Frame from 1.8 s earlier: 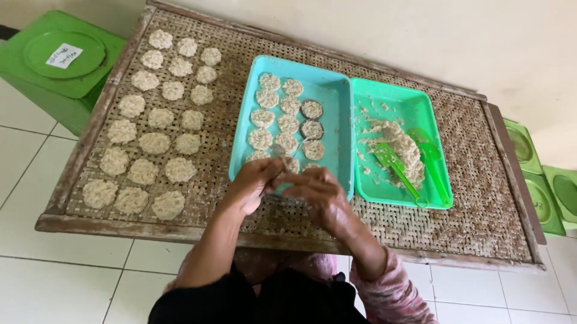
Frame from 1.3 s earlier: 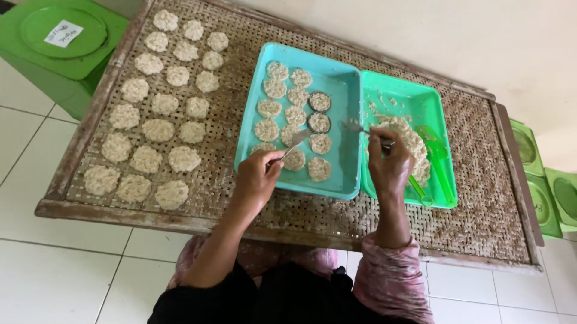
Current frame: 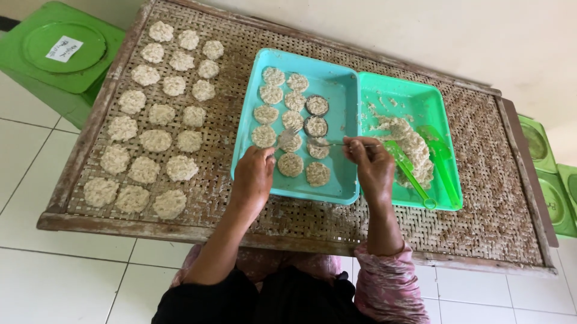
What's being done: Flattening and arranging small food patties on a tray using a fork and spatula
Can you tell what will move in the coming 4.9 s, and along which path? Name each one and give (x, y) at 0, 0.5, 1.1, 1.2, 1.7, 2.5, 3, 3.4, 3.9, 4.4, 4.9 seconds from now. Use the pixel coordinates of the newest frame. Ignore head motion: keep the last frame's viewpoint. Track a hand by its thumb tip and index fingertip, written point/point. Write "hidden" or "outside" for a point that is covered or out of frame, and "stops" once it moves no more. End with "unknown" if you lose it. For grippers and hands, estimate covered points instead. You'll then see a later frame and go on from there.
metal fork: (339, 144) (326, 152) (334, 137) (335, 133) (339, 123) (346, 92) (340, 82) (337, 96) (335, 92) (330, 92) (321, 96)
metal ring mold: (316, 127) (316, 127) (322, 119) (324, 116) (331, 104) (331, 91) (315, 93) (312, 92) (310, 86) stops
left hand: (273, 162)/(275, 153) (272, 163)/(274, 155) (284, 158)/(286, 150) (281, 160)/(284, 153) (276, 163)/(278, 156) (270, 164)/(275, 154) (267, 161)/(271, 153) (268, 164)/(271, 155) (267, 165)/(270, 156) (268, 166)/(272, 159) (272, 170)/(274, 162)
right hand: (357, 144)/(353, 143) (324, 154)/(325, 150) (335, 149)/(335, 144) (335, 146)/(334, 141) (338, 139)/(335, 134) (350, 100)/(348, 95) (353, 83)/(344, 78) (349, 97)/(337, 96) (347, 100)/(337, 100) (341, 101)/(329, 102) (333, 106)/(322, 107)

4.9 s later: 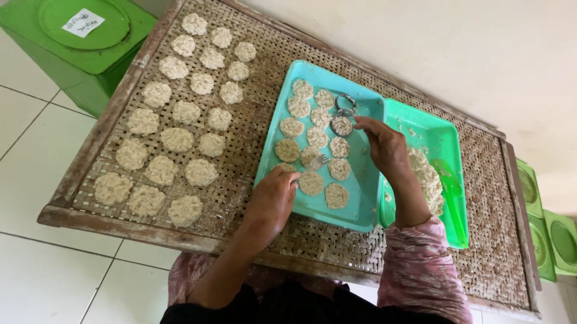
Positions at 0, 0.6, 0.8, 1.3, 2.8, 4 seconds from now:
metal fork: (305, 169) (305, 171) (304, 171) (309, 172) (358, 212) (337, 164)
metal fork: (356, 117) (358, 119) (369, 109) (376, 110) (362, 212) (320, 170)
green plastic spatula with looped handle: (417, 196) (417, 196) (417, 196) (417, 196) (417, 196) (467, 214)
left hand: (295, 184)/(298, 175) (296, 184)/(299, 175) (296, 185)/(299, 176) (298, 188)/(302, 179) (357, 213)/(358, 212) (326, 179)/(327, 180)
right hand: (366, 129)/(356, 128) (369, 131)/(360, 130) (382, 127)/(372, 123) (383, 121)/(374, 119) (381, 269)/(375, 255) (484, 237)/(479, 223)

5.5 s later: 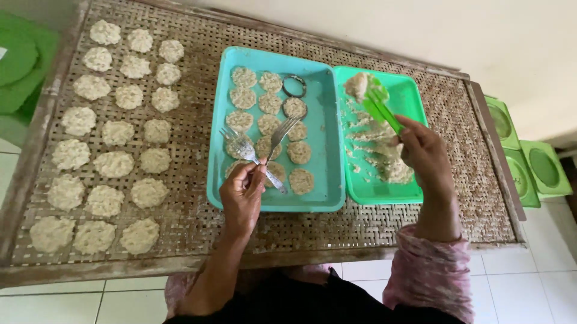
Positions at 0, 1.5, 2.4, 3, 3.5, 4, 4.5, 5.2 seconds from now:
metal fork: (271, 151) (271, 150) (269, 150) (269, 149) (269, 145) (284, 120) (322, 85) (278, 91)
metal fork: (255, 161) (256, 163) (254, 163) (253, 162) (254, 158) (271, 142) (302, 97) (366, 76)
green plastic spatula with looped handle: (383, 112) (315, 83) (314, 81) (312, 87) (376, 92) (398, 156) (411, 175) (411, 175)
left hand: (262, 168)/(263, 160) (258, 168)/(262, 160) (257, 168)/(261, 161) (256, 167)/(260, 160) (258, 163)/(260, 158) (276, 143)/(278, 142) (308, 107)/(309, 102) (269, 118)/(272, 109)
right hand: (406, 131)/(400, 117) (335, 93)/(326, 84) (334, 92)/(324, 82) (328, 96)/(322, 89) (397, 108)/(398, 106) (397, 160)/(399, 142) (328, 126)/(327, 130) (394, 77)/(393, 80)

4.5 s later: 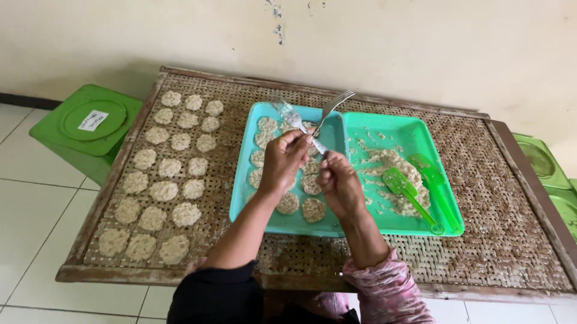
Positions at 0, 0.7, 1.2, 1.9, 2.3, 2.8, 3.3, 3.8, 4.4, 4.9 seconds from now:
metal fork: (320, 122) (299, 133) (296, 132) (290, 131) (296, 131) (296, 132) (294, 132) (298, 134) (296, 135) (288, 130)
metal fork: (307, 133) (362, 114) (344, 126) (341, 122) (341, 123) (341, 126) (341, 126) (347, 129) (341, 125) (338, 126)
left hand: (309, 139)/(312, 137) (292, 155)/(295, 148) (286, 142)/(289, 137) (281, 138)/(282, 137) (286, 138)/(289, 137) (286, 140)/(290, 138) (287, 139)/(288, 140) (291, 141)/(292, 140) (288, 142)/(289, 143) (276, 137)/(279, 137)
right hand: (333, 156)/(332, 159) (386, 112)/(387, 115) (353, 123)/(352, 121) (350, 126)/(347, 122) (350, 127)/(344, 122) (353, 129)/(348, 126) (351, 128)/(344, 125) (358, 130)/(351, 127) (350, 130)/(345, 126) (346, 131)/(340, 128)

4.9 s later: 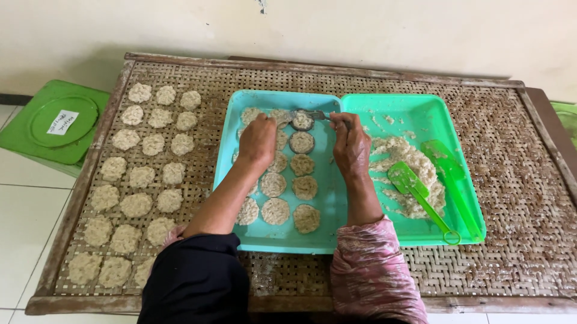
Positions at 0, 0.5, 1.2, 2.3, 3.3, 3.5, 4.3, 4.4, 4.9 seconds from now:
metal fork: (331, 118) (329, 115) (320, 111) (329, 112) (325, 109) (327, 116) (325, 120) (328, 119) (324, 115)

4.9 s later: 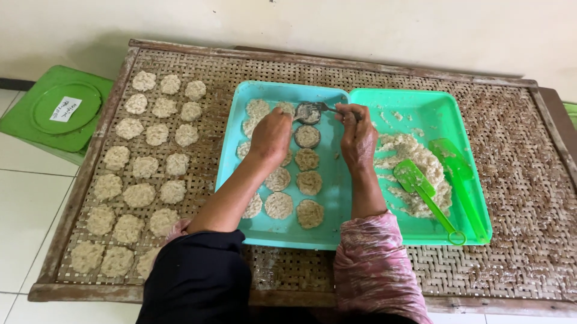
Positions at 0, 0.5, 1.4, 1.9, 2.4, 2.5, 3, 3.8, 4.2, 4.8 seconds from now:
metal fork: (294, 119) (296, 117) (290, 114) (291, 113) (290, 115) (290, 117) (288, 125) (293, 175) (287, 217) (225, 218)
metal fork: (334, 110) (337, 111) (338, 112) (338, 110) (339, 108) (343, 108) (341, 118) (313, 170) (269, 231) (213, 235)
left hand: (282, 130)/(285, 127) (281, 130)/(285, 124) (277, 127)/(281, 125) (275, 129)/(280, 123) (280, 127)/(282, 125) (278, 129)/(281, 127) (276, 135)/(278, 136) (289, 189)/(292, 178) (270, 238)/(283, 237) (224, 245)/(227, 234)
right hand: (351, 112)/(342, 110) (353, 115)/(345, 110) (354, 117)/(345, 112) (351, 117)/(343, 112) (351, 114)/(344, 109) (358, 113)/(349, 110) (359, 118)/(348, 116) (318, 174)/(306, 174) (267, 285)/(256, 271) (310, 164)/(301, 166)

